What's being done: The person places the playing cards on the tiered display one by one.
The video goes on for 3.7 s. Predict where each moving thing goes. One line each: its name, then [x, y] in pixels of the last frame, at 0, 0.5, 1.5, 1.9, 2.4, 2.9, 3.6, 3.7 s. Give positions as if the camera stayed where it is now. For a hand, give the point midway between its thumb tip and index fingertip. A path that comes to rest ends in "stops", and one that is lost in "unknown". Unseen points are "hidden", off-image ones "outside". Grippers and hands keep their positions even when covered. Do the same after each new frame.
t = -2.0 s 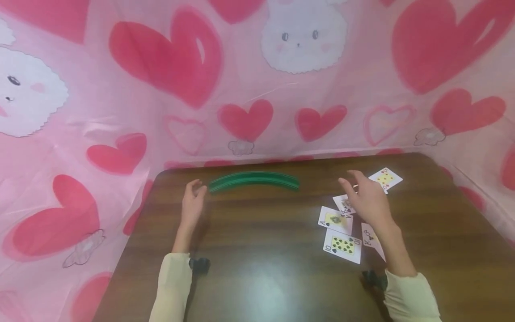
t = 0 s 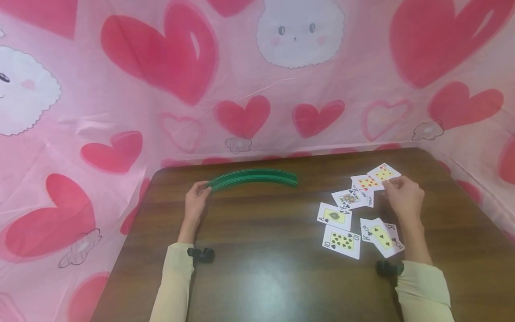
king of clubs card: [348, 199] [348, 199] [349, 199] [351, 199] [354, 201] [354, 194] [361, 190] [361, 186]

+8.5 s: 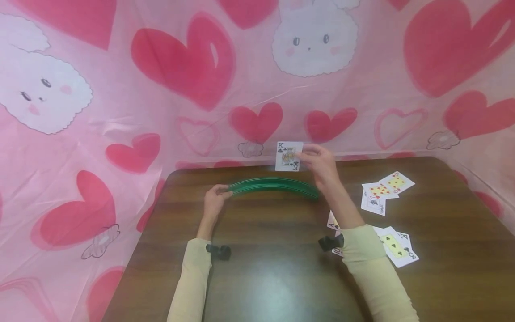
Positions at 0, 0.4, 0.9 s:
king of clubs card: [289, 157] [284, 156] [272, 157]
right hand: [299, 151] [292, 152] [282, 151]

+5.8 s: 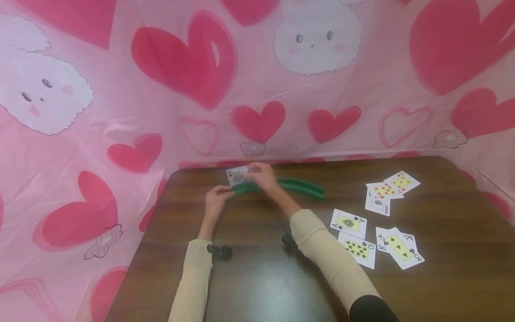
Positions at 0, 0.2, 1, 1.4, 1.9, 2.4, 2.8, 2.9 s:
right hand: [244, 171] [244, 172] [271, 163] [299, 163] [326, 171] [353, 176] [374, 178] [378, 177]

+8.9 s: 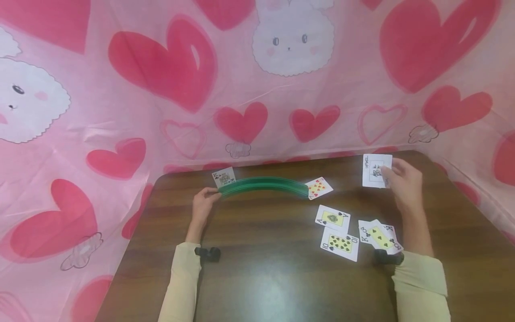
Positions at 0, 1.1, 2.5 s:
joker card: [377, 171] [346, 157] [270, 163]
right hand: [386, 164] [353, 152] [277, 161]

